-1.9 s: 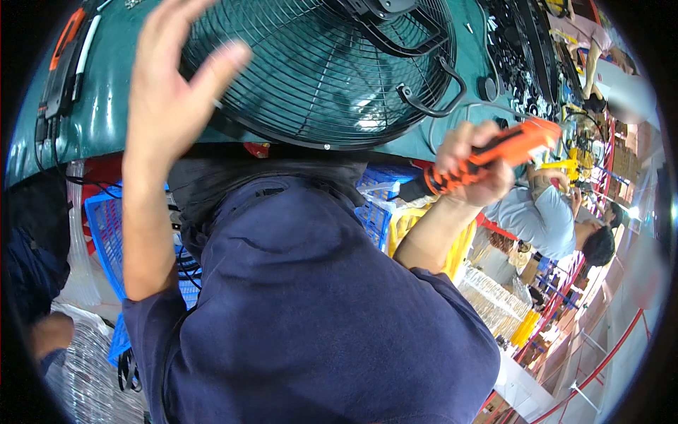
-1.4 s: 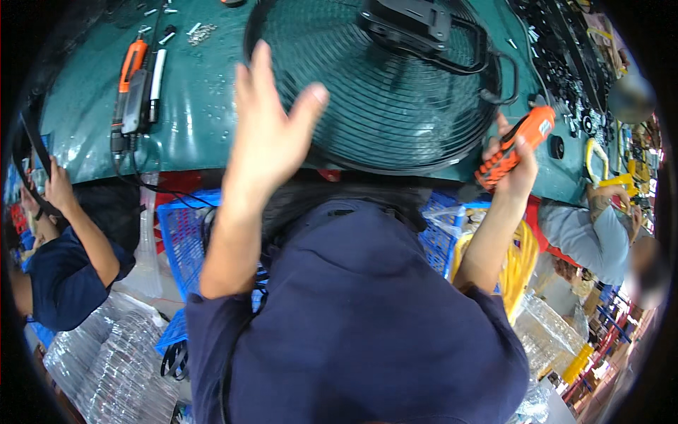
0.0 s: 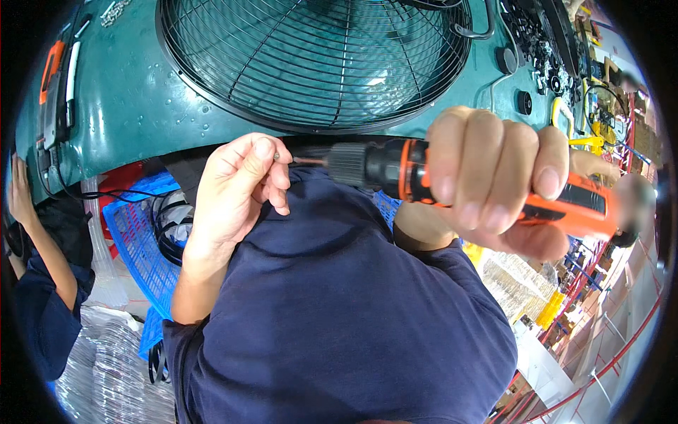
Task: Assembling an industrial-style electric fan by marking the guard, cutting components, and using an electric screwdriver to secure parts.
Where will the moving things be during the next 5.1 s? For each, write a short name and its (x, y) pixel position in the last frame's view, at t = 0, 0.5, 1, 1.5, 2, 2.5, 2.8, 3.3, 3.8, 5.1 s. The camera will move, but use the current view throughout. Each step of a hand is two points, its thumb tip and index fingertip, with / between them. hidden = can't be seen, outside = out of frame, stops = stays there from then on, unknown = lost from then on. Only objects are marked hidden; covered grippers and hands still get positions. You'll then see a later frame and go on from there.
orange and black electric screwdriver: (482, 185) (480, 202) (487, 210) (491, 177) (486, 192) (490, 180) (465, 169) (474, 172) (467, 178) (478, 166)
small silver screw: (280, 158) (301, 154) (326, 135) (324, 133) (329, 134) (311, 120) (293, 122) (297, 130) (295, 132) (290, 148)
left hand: (260, 138)/(283, 155) (285, 137)/(305, 148) (316, 133)/(339, 158) (318, 133)/(343, 161) (327, 137)/(347, 163) (326, 167)/(327, 163) (277, 135)/(297, 62) (285, 135)/(311, 50) (289, 135)/(308, 48) (287, 126)/(301, 46)
right hand: (556, 269)/(561, 202) (542, 282)/(547, 218) (516, 292)/(526, 221) (523, 267)/(507, 146) (499, 281)/(497, 187) (480, 298)/(464, 175) (481, 289)/(465, 139) (466, 254)/(460, 165) (447, 252)/(453, 179) (439, 240)/(413, 185)

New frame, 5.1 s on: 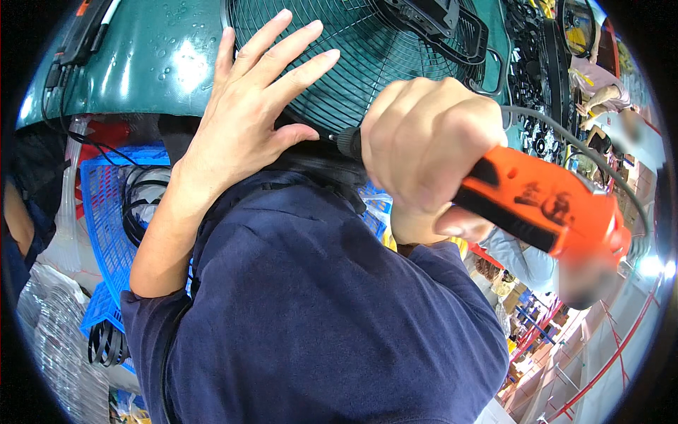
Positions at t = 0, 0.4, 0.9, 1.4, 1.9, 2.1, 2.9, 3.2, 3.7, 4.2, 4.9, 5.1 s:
orange and black electric screwdriver: (487, 185) (505, 178) (466, 170) (504, 174) (501, 191) (498, 182) (482, 182) (493, 207) (478, 220) (473, 217) (468, 232) (469, 225)
small silver screw: (331, 137) (336, 138) (358, 153) hidden hidden hidden hidden hidden hidden hidden hidden hidden
small silver screw: hidden hidden hidden hidden hidden hidden hidden hidden (284, 162) (291, 164) (309, 143) (312, 143)
left hand: (299, 127)/(343, 56) (278, 62)/(290, 0) outside outside outside outside outside (277, 141)/(284, 127) (291, 141)/(306, 156) (302, 140)/(312, 156) (319, 138)/(329, 166) (321, 136)/(328, 169)
right hand: (445, 244)/(434, 193) (543, 218)/(525, 179) (481, 157)/(461, 144) (531, 172)/(517, 144) (521, 190)/(514, 163) (520, 180)/(508, 155) (510, 180)/(487, 153) (540, 239)/(544, 186) (513, 276)/(532, 209) (505, 272)/(516, 203) (483, 285)/(510, 223) (482, 274)/(508, 204)

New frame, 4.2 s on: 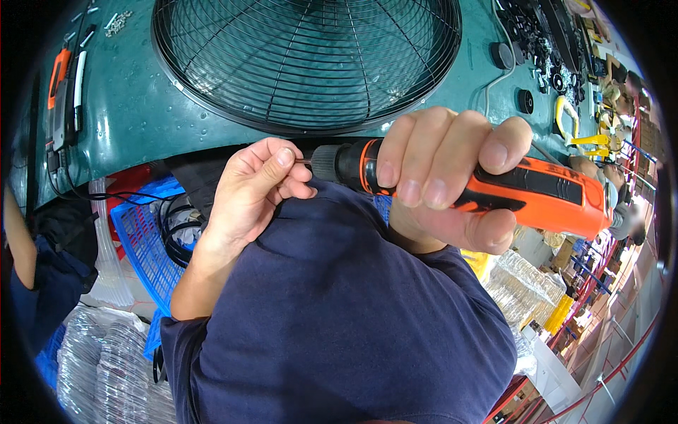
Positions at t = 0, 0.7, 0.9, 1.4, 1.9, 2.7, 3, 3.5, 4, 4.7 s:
orange and black electric screwdriver: (471, 183) (471, 202) (468, 194) (471, 156) (466, 172) (457, 167) (465, 167) (478, 132) (491, 83) (493, 60)
black wire fan guard with motor housing: (307, 40) (307, 40) (307, 40) (307, 40) (307, 40) (307, 40) (307, 40) (307, 40) (307, 40) (308, 4)
small silver screw: (297, 161) (310, 136) (312, 135) (307, 132) (305, 133) (307, 133) (309, 132) (309, 132) (301, 133) (306, 128)
left hand: (280, 144)/(298, 155) (300, 135)/(320, 158) (303, 132)/(321, 161) (295, 154)/(298, 153) (280, 125)/(306, 68) (292, 121)/(295, 70) unknown
right hand: (510, 253)/(505, 164) (484, 271)/(502, 192) (478, 260)/(490, 169) (414, 204)/(398, 78) (417, 234)/(415, 119) (411, 239)/(388, 152) (411, 243)/(376, 180) (463, 220)/(422, 163) (485, 66)/(485, 67) outside

